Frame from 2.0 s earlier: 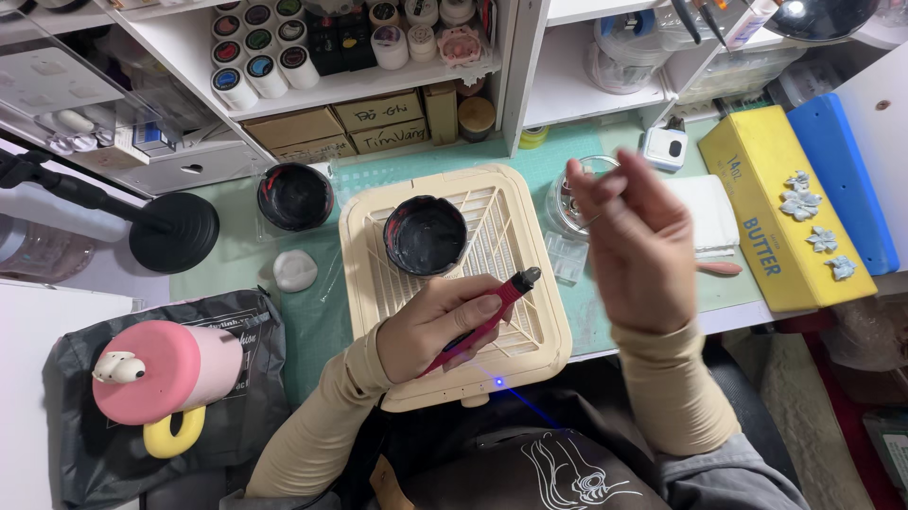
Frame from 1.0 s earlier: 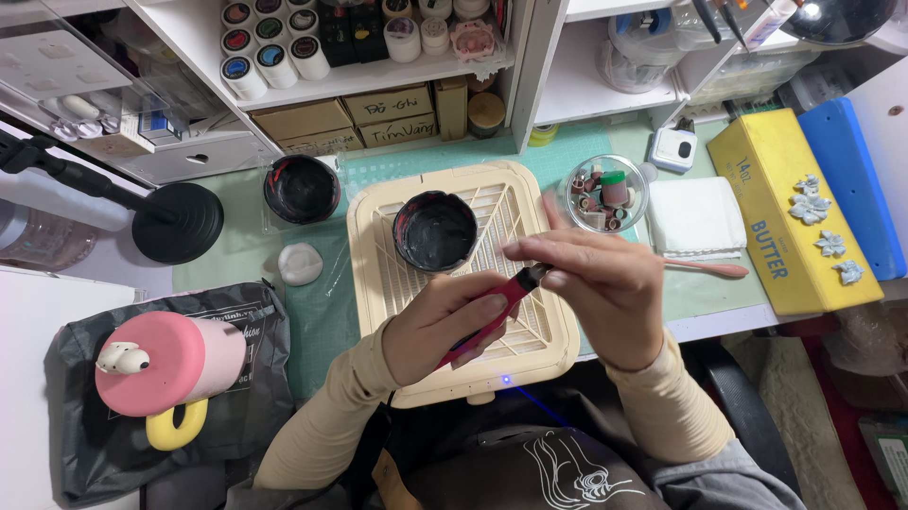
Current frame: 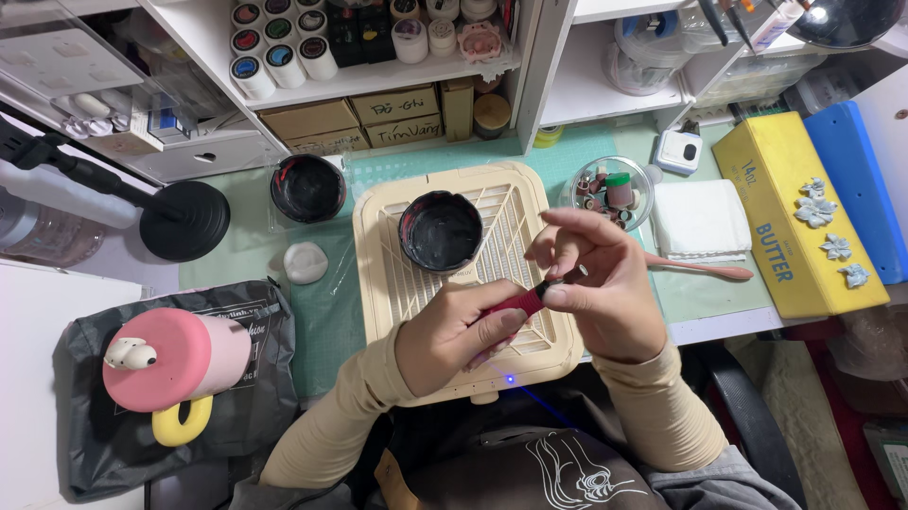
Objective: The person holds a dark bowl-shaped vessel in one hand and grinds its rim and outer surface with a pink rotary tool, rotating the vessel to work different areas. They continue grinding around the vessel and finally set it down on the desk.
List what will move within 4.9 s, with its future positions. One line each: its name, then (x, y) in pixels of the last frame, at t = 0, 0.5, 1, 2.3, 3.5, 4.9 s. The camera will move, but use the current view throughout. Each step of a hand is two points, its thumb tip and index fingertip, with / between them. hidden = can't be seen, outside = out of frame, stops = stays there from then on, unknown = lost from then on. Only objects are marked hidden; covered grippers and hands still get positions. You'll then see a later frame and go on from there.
pink rotary tool: (508, 310) (511, 311) (507, 304) (502, 351) (510, 323) (498, 305)
sanding drum bit: (570, 275) (575, 276) (570, 265) (579, 275) (572, 275) (519, 216)
left hand: (521, 315)/(515, 336) (527, 326)/(532, 312) (522, 318)/(523, 313) (519, 317)/(544, 343) (528, 334)/(519, 296) (491, 287)/(527, 278)
right hand: (541, 299)/(548, 209) (559, 318)/(561, 191) (560, 269)/(594, 171) (566, 303)/(561, 207) (558, 306)/(596, 185) (550, 297)/(535, 252)

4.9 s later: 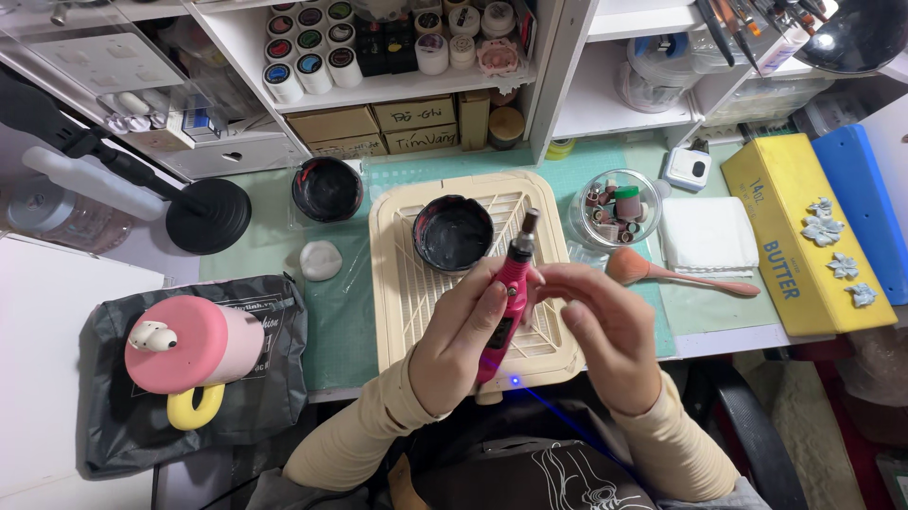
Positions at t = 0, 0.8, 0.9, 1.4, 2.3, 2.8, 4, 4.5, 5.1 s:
pink rotary tool: (505, 309) (676, 267) (691, 259) (665, 271) (631, 276) (583, 288) (574, 297) (668, 216) (574, 259)
sanding drum bit: (529, 222) (715, 149) (747, 138) (684, 148) (632, 175) (553, 205) (525, 250) (643, 165) (524, 232)
left hand: (500, 289)/(535, 283) (461, 272)/(430, 198) (468, 293)/(435, 193) (473, 288)/(445, 187) (449, 250)/(473, 203) (433, 240)/(450, 218) (464, 272)/(455, 202) (451, 249)/(449, 196) (461, 262)/(444, 189)
right hand: (557, 303)/(544, 259) (646, 318)/(655, 226) (661, 304)/(682, 218) (643, 335)/(676, 217) (605, 356)/(640, 228) (577, 344)/(587, 254) (561, 308)/(568, 262) (663, 220)/(681, 184) (562, 261)/(574, 232)

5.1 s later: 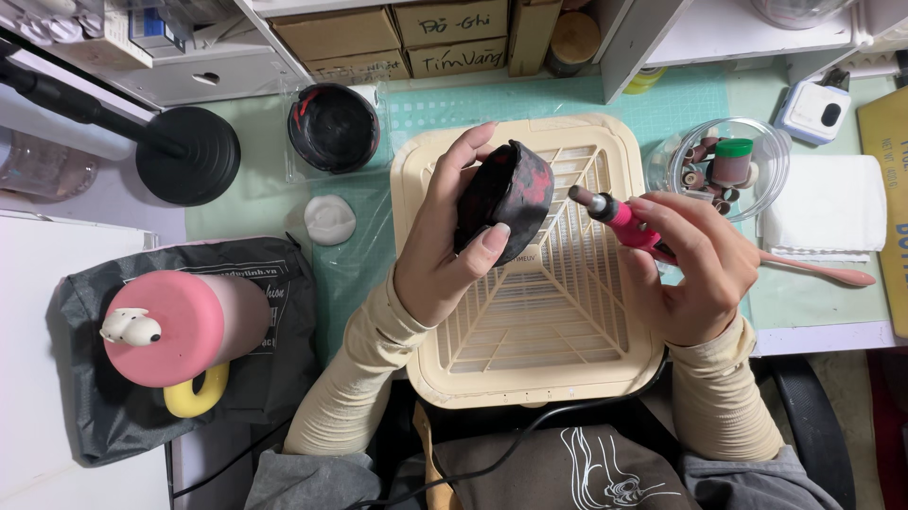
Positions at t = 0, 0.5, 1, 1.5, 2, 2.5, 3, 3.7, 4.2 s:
pink rotary tool: (641, 234) (624, 244) (619, 247) (621, 244) (613, 254) (608, 256) stops
sanding drum bit: (580, 195) (552, 214) (546, 219) (547, 216) (535, 233) (530, 237) (526, 244) stops
right hand: (625, 235)/(646, 200) (609, 250)/(618, 213) (599, 256)/(612, 221) (602, 253)/(609, 216) (592, 265)/(601, 228) (592, 266)/(597, 229) (587, 276)/(592, 234) stops

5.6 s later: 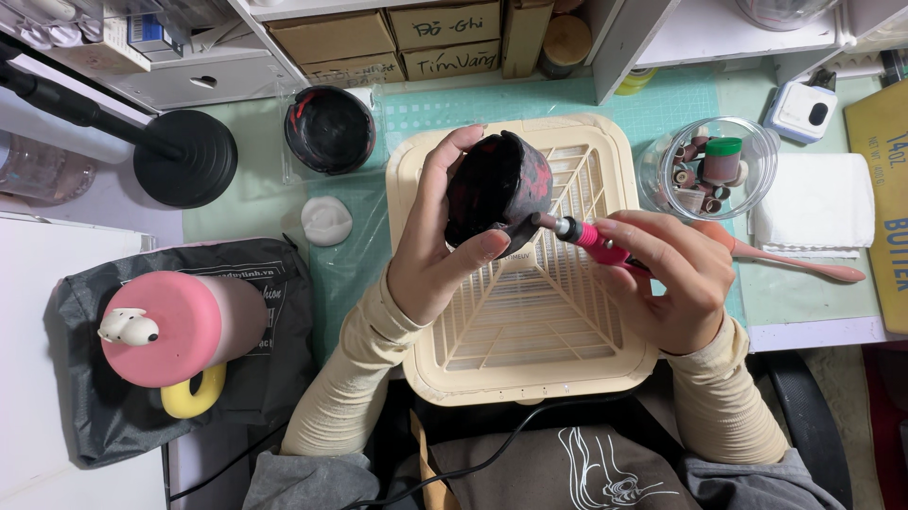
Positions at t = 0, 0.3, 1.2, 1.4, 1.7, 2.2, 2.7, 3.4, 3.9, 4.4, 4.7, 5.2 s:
sanding drum bit: (545, 220) (528, 239) (547, 218) (541, 228) (548, 216) (551, 209) (534, 235) (530, 241) (530, 240) (529, 242) (561, 224) (552, 229)
left hand: (500, 243)/(477, 135) (499, 243)/(480, 132) (495, 243)/(484, 134) (498, 241)/(483, 130) (491, 241)/(482, 134) (489, 241)/(484, 134) (500, 233)/(486, 139) (500, 231)/(483, 140) (498, 232)/(482, 141) (494, 234)/(487, 137) (490, 240)/(479, 141) (487, 256)/(490, 139)
right hand: (600, 262)/(607, 223) (597, 264)/(600, 229) (602, 259)/(610, 222) (599, 261)/(604, 225) (600, 260)/(605, 223) (608, 254)/(611, 217) (596, 266)/(597, 230) (587, 271)/(592, 231) (587, 270)/(593, 229) (586, 272)/(590, 232) (608, 258)/(621, 220) (607, 265)/(611, 225)

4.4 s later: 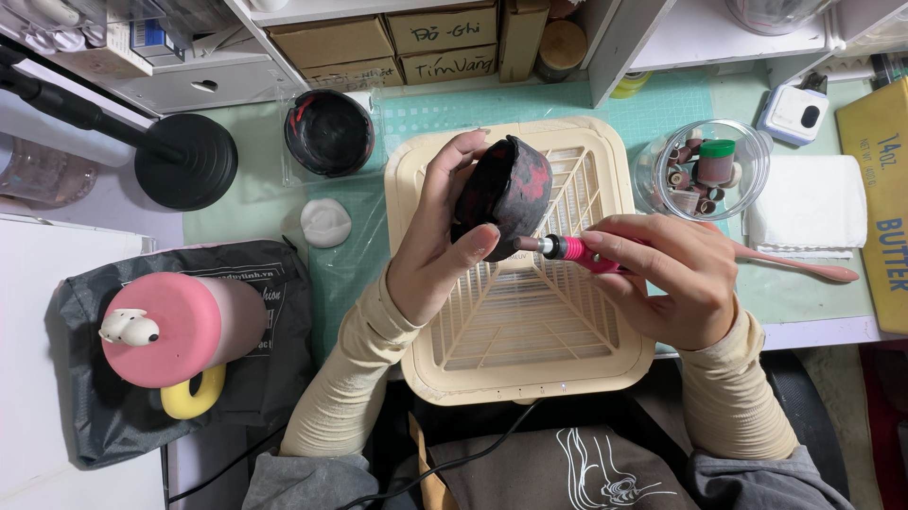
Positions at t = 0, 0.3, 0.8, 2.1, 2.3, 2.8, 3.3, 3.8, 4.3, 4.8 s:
pink rotary tool: (604, 258) (626, 251) (617, 255) (595, 270) (599, 265) (596, 268) (610, 263) (613, 272) stops
black bowl with red marbling: (502, 197) (502, 199) (507, 205) (504, 214) stops
sanding drum bit: (526, 244) (558, 226) (550, 231) (524, 249) (531, 242) (528, 245) (546, 233) (546, 251) stops
left hand: (492, 235)/(484, 140) (487, 241)/(476, 144) (485, 256)/(488, 141) (444, 241)/(491, 155) (450, 243)/(490, 144) (448, 244)/(489, 150) (470, 255)/(481, 152) (489, 272)/(477, 149) (493, 278)/(478, 149) (501, 279)/(477, 151)
right hand: (583, 273)/(587, 233) (605, 259)/(618, 221) (604, 266)/(608, 226) (580, 276)/(591, 237) (586, 273)/(593, 233) (582, 275)/(593, 236) (594, 274)/(607, 234) (605, 283)/(613, 249) stops

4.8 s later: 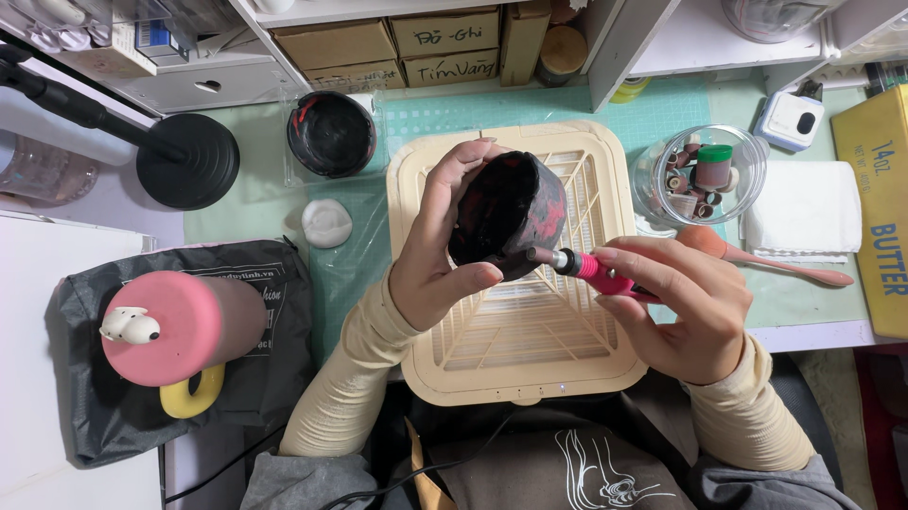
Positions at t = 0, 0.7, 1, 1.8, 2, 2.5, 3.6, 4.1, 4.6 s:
pink rotary tool: (611, 276) (613, 274) (620, 264) (620, 262) (635, 251) (625, 258) (675, 261) (669, 260) (650, 267)
black bowl with red marbling: (508, 215) (509, 217) (508, 217) (509, 220) (511, 220) (510, 221) (488, 236) (498, 233) (494, 230)
sanding drum bit: (541, 255) (541, 251) (553, 240) (549, 238) (566, 213) (556, 226) (622, 221) (599, 234) (579, 240)
left hand: (501, 280)/(477, 154) (498, 282)/(485, 156) (499, 279)/(485, 155) (502, 286)/(485, 155) (501, 284)/(484, 149) (503, 284)/(485, 158) (536, 298)/(430, 171) (543, 285)/(452, 164) (544, 283)/(460, 158)
right hand: (600, 285)/(608, 248) (601, 285)/(609, 245) (608, 272)/(617, 233) (617, 272)/(624, 231) (627, 267)/(642, 227) (616, 274)/(632, 234) (658, 276)/(682, 223) (649, 268)/(665, 228) (636, 278)/(652, 237)

